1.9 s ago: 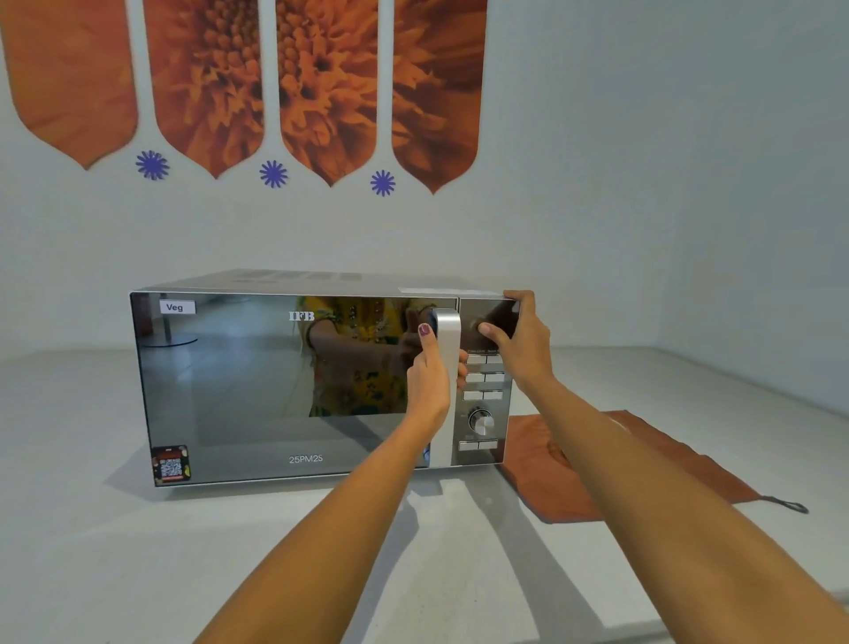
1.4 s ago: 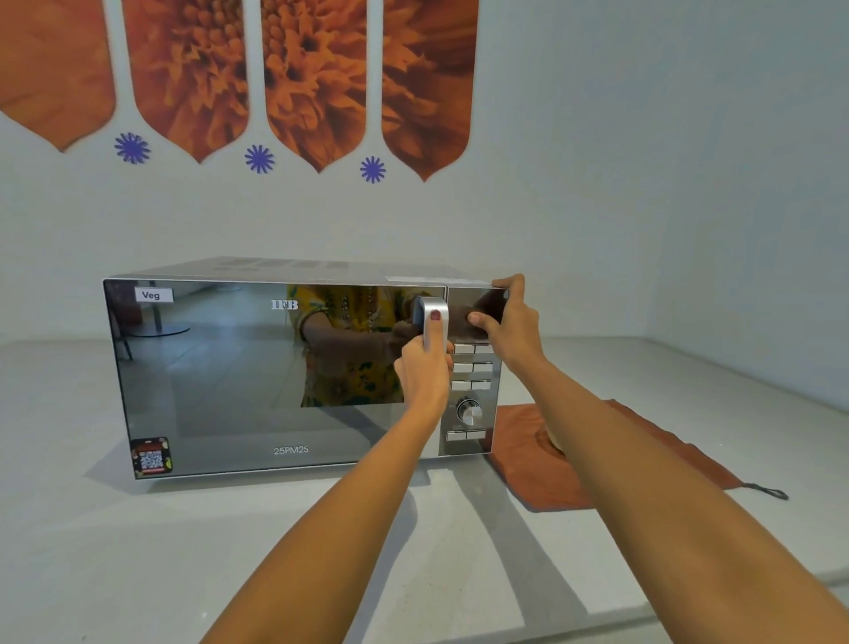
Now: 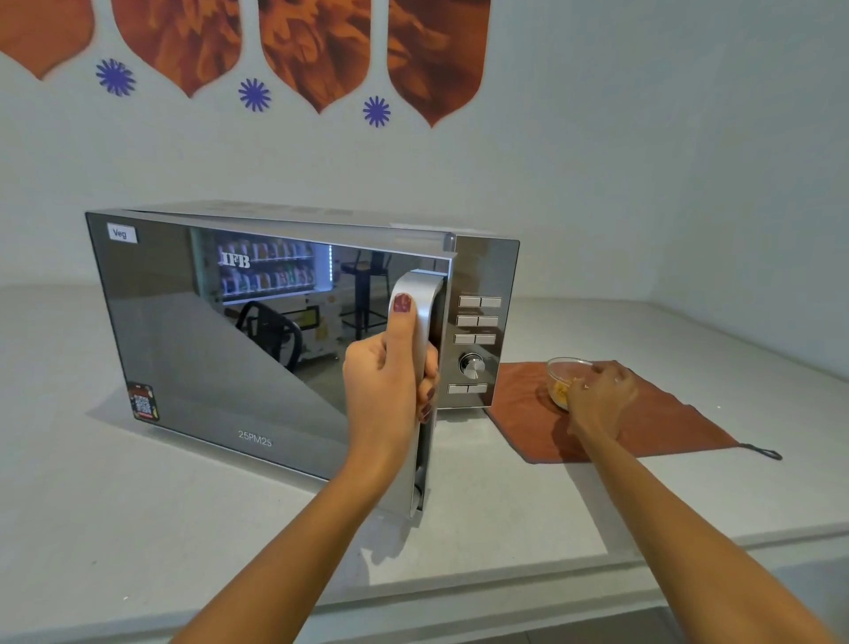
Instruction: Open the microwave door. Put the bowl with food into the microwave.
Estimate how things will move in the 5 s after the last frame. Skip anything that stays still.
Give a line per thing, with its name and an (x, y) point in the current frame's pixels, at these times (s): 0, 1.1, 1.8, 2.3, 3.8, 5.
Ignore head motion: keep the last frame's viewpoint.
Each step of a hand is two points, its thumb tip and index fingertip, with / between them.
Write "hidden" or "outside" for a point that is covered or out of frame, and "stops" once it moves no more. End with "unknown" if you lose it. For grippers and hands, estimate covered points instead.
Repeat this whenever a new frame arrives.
mirrored microwave door with silver handle: (259, 352) (231, 382) (74, 416) outside hidden hidden
small glass bowl of yellow food: (572, 384) (572, 453) (572, 453) hidden (583, 384) (581, 402)
left hand: (409, 303)/(438, 374) (156, 374)/(252, 496) unknown
right hand: (586, 382)/(595, 372) (361, 352)/(339, 324) outside outside (595, 404)/(612, 375) (596, 421)/(619, 390)

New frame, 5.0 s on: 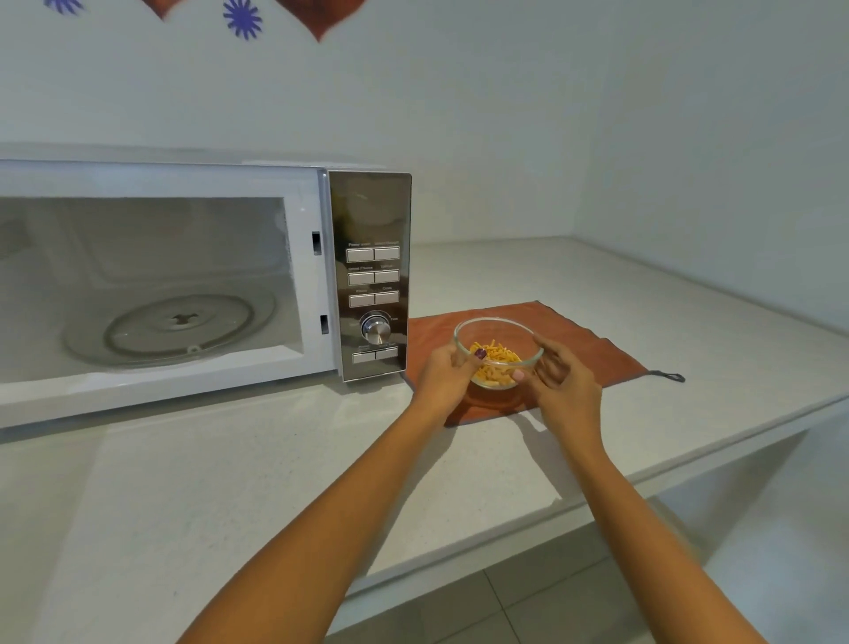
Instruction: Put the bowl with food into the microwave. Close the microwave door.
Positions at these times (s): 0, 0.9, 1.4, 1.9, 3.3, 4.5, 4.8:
small glass bowl of yellow food: (496, 355) (201, 351) (152, 299) (165, 293) (170, 298) (170, 298) hidden
left hand: (481, 349)/(476, 357) (199, 349)/(214, 340) (147, 297)/(155, 299) (152, 293)/(146, 294) (77, 271)/(121, 283) outside unknown
right hand: (512, 373)/(535, 336) (252, 376)/(276, 318) (192, 309)/(213, 274) (196, 307)/(207, 280) (233, 254)/(196, 275) (99, 230)/(12, 241) outside

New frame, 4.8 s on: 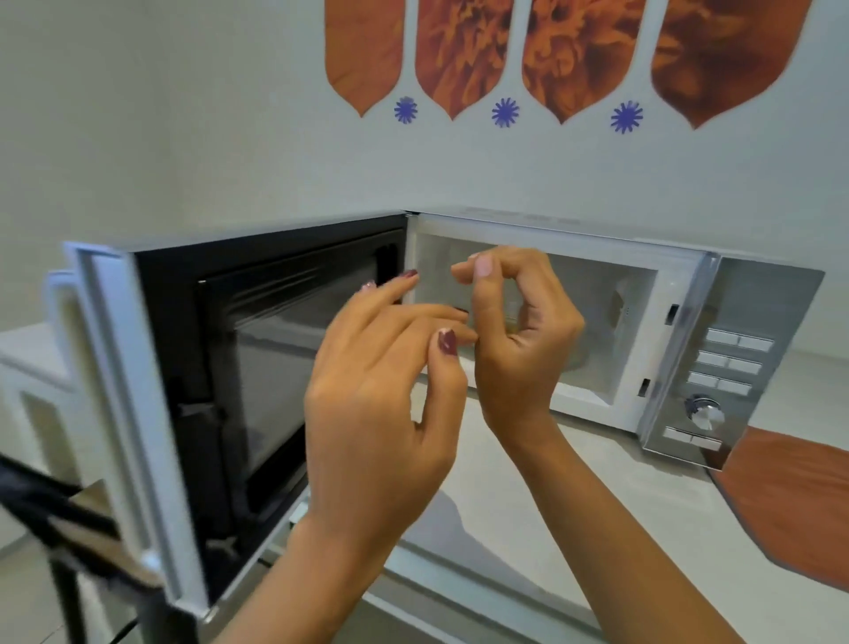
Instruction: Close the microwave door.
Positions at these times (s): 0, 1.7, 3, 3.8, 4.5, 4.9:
mirrored microwave door with silver handle: (265, 372) (454, 390) (491, 331) stops
left hand: (426, 326)/(455, 332) (463, 240)/(536, 256) (665, 278)/(675, 247) (645, 253)/(661, 233) (652, 244)/(663, 232) (650, 240)/(664, 230)
right hand: (496, 260)/(467, 270) (583, 276)/(535, 259) (685, 337)/(646, 361) stops

